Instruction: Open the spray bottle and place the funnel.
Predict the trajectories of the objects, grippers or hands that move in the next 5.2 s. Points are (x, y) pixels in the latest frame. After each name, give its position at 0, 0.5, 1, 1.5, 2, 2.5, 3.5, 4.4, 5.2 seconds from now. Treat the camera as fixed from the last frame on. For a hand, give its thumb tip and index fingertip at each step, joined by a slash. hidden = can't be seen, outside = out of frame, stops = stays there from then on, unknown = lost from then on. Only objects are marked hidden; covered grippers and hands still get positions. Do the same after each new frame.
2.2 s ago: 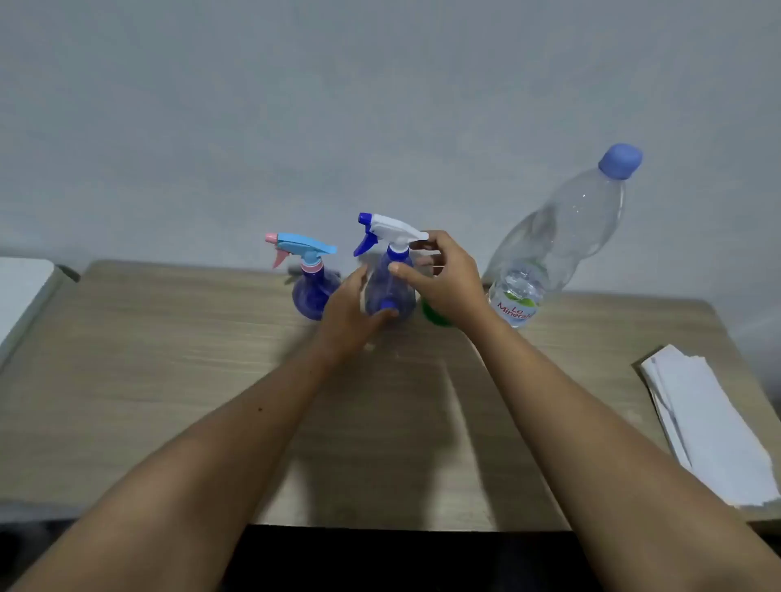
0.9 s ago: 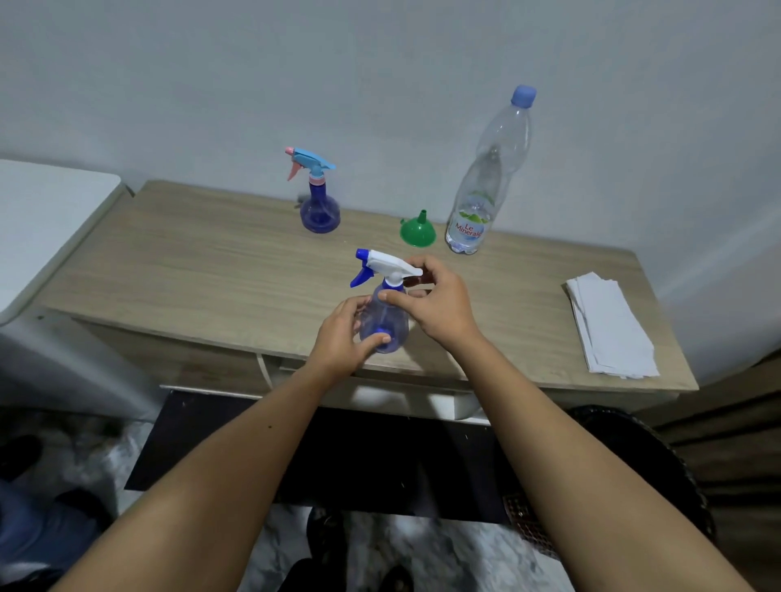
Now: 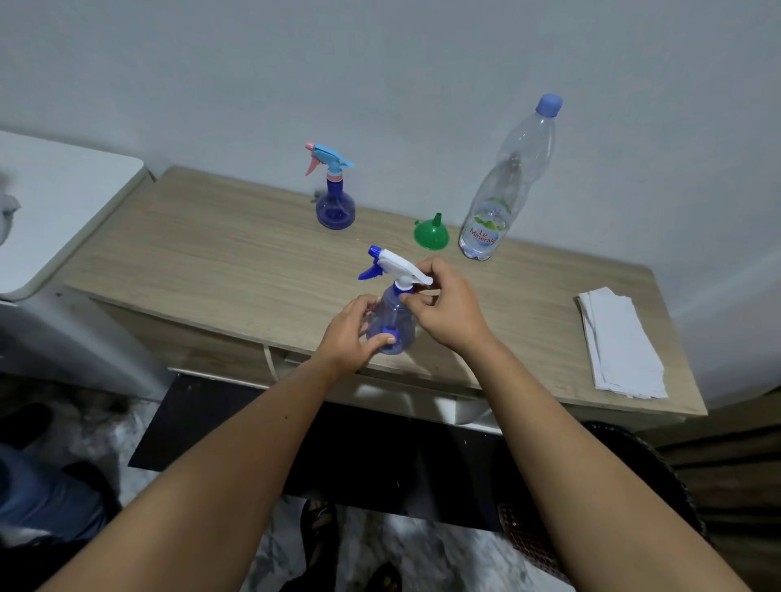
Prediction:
white and blue trigger spray head: (400, 270) (397, 266) (396, 264) (419, 221) (542, 141) (469, 280) (451, 298) (440, 307) (440, 307)
green plastic funnel: (432, 233) (432, 233) (432, 233) (432, 233) (432, 233) (432, 233) (432, 233) (429, 231) (438, 263)
right hand: (408, 299)/(414, 284) (396, 296)/(412, 281) (398, 299)/(413, 282) (413, 268)/(431, 247) (506, 198)/(537, 168) (455, 311)/(468, 289) (437, 318)/(451, 300) (417, 250)/(438, 223) (426, 278)/(439, 249)

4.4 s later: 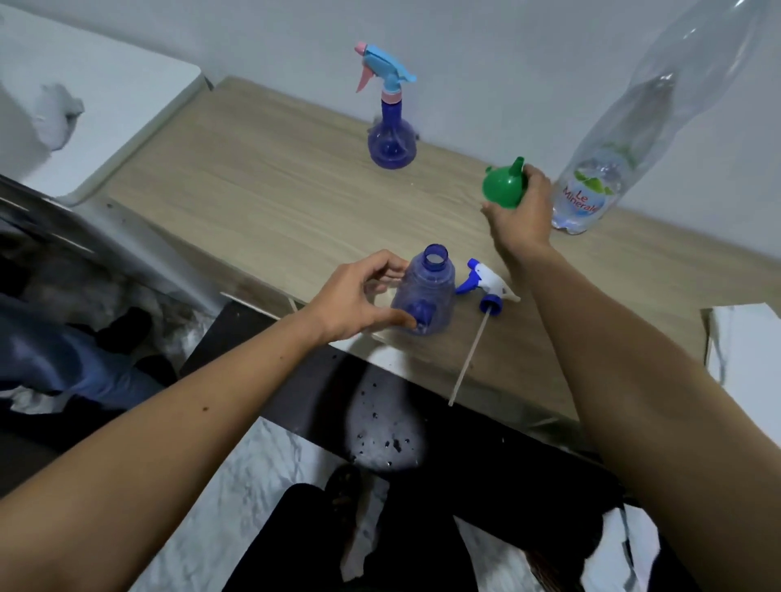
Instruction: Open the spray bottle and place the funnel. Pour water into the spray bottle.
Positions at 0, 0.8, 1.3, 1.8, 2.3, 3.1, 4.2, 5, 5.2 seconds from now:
green plastic funnel: (505, 184) (501, 231) (503, 255) (482, 246) (458, 231) (441, 233) stops
left hand: (405, 325)/(400, 281) (413, 325)/(406, 277) (414, 326)/(409, 281) (414, 323)/(409, 281) (414, 321)/(407, 280) (416, 322)/(407, 274) (429, 355)/(402, 321) (643, 245)/(581, 186) (656, 185)/(574, 129)
right hand: (483, 209)/(521, 175) (480, 248)/(507, 212) (479, 278)/(502, 238) (442, 274)/(483, 221) (404, 271)/(451, 199) (404, 264)/(454, 198) (494, 261)/(553, 213) (684, 156)/(748, 106) (679, 104)/(760, 40)

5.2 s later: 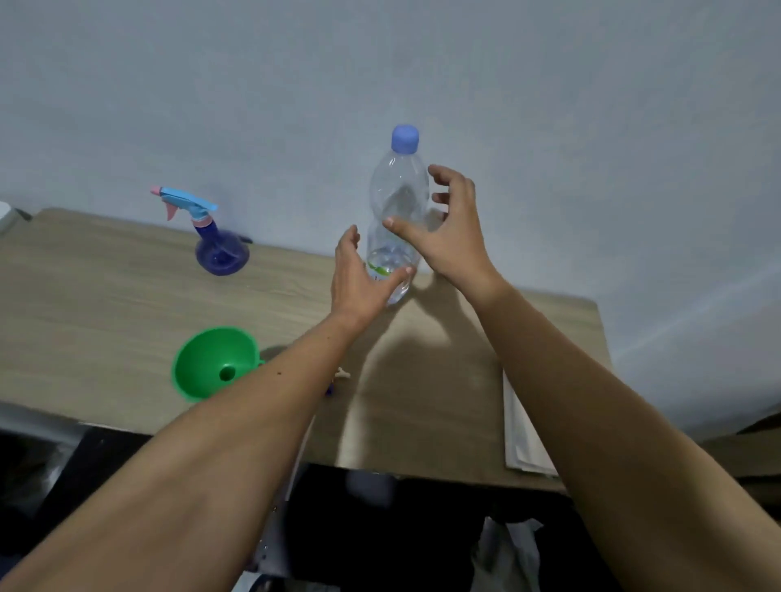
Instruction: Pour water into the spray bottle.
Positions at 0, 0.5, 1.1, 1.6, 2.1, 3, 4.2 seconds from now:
large clear plastic water bottle: (398, 215) (399, 221) (412, 352) (398, 429) (406, 402) (405, 405) (407, 396)
light blue bottle cap: (405, 138) (407, 145) (431, 281) (417, 366) (411, 374) (404, 385) (460, 478)
left hand: (412, 270)/(352, 231) (418, 267)/(376, 233) (422, 405)/(384, 349) (415, 473)/(377, 397) (416, 470)/(384, 393) (408, 467)/(385, 397) (405, 463)/(384, 394)
right hand: (388, 224)/(429, 175) (388, 208)/(418, 167) (393, 358)/(441, 302) (375, 417)/(443, 357) (423, 371)/(424, 345) (402, 377)/(404, 342) (450, 472)/(462, 447)

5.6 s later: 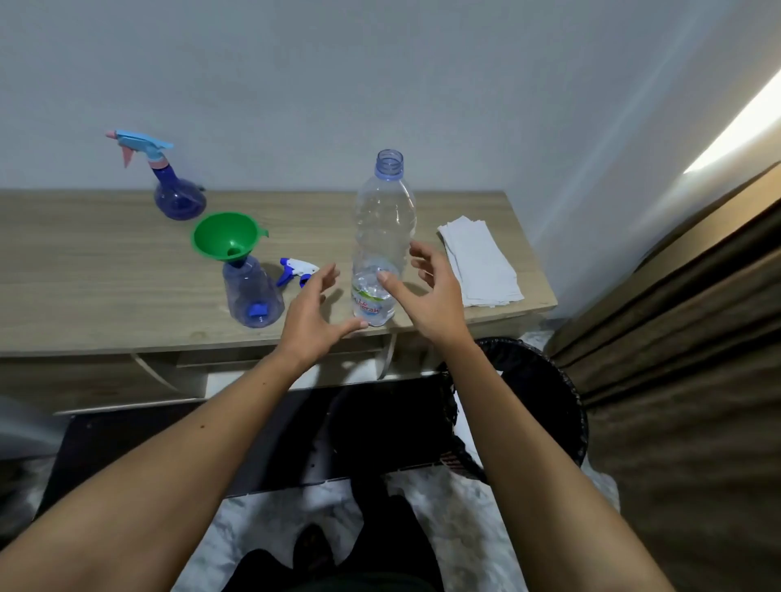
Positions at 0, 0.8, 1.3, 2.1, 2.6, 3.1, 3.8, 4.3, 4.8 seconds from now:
large clear plastic water bottle: (382, 242) (376, 243) (359, 235) (333, 282) (352, 273) (360, 270) (353, 263) (331, 264) (338, 232)
left hand: (369, 326)/(332, 268) (255, 283)/(228, 260) (256, 285)/(235, 266) stops
right hand: (382, 275)/(411, 246) (351, 255)/(391, 228) (332, 237)/(379, 202) (294, 278)/(311, 228) (304, 278)/(311, 220) (318, 275)/(318, 217) (311, 276)/(315, 213) (300, 272)/(307, 207) (325, 239)/(359, 186)

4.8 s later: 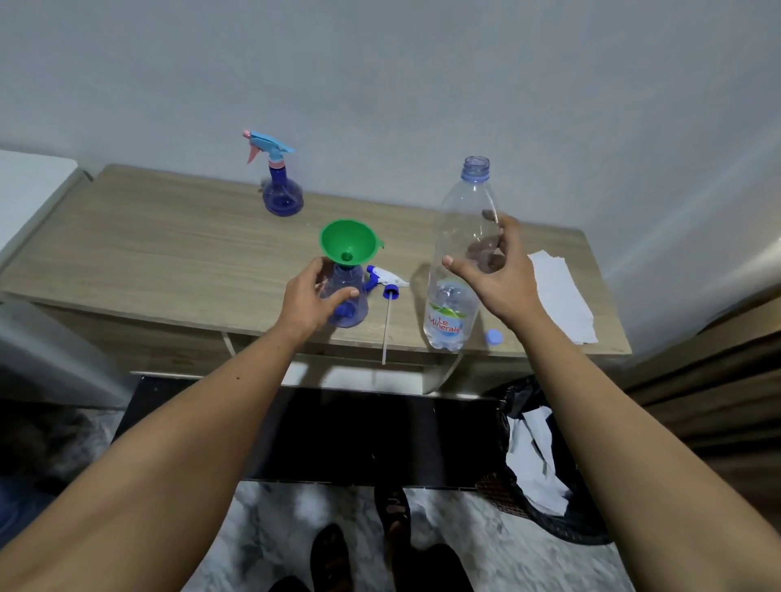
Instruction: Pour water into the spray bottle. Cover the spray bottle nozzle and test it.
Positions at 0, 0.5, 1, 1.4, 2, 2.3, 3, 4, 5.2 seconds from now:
green plastic funnel: (349, 243) (349, 243) (349, 243) (349, 243) (349, 241) (351, 237) (351, 200) (356, 228) (310, 210)
large clear plastic water bottle: (461, 256) (465, 243) (464, 244) (468, 233) stops
right hand: (445, 260)/(482, 216) (449, 253)/(488, 213) (449, 256)/(487, 217) (462, 256)/(518, 233) (363, 276)/(363, 260) (370, 264)/(367, 257) (384, 224)/(384, 219) (369, 260)/(371, 253) (373, 281)/(383, 271)

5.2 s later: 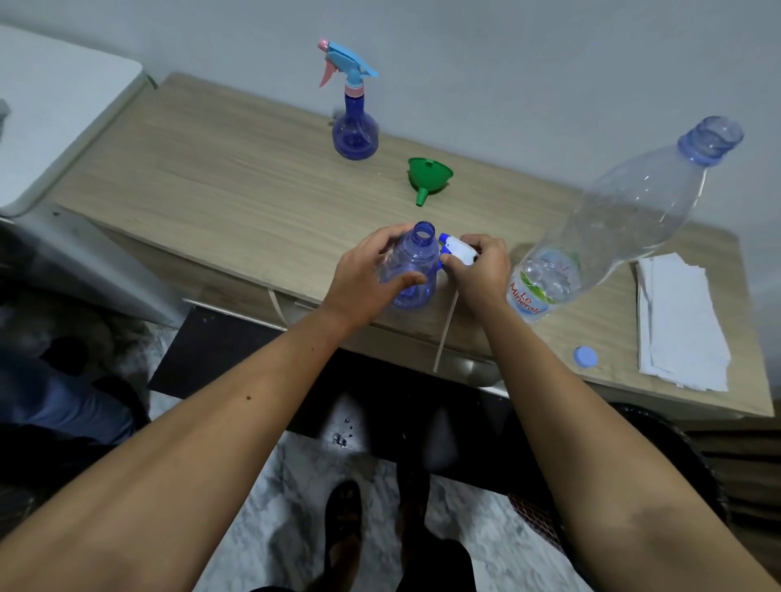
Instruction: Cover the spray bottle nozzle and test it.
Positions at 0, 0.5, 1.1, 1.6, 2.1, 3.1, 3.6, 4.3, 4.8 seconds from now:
white and blue trigger spray head: (459, 250) (476, 208) (545, 13) (482, 80) (426, 195) (416, 207) (433, 205) stops
right hand: (445, 258)/(459, 247) (453, 215)/(471, 196) (507, 69)/(527, 39) (456, 120)/(475, 91) (409, 212)/(426, 187) (425, 236)/(424, 209) (410, 252)/(428, 229) (419, 253)/(435, 227) (421, 255)/(440, 232)

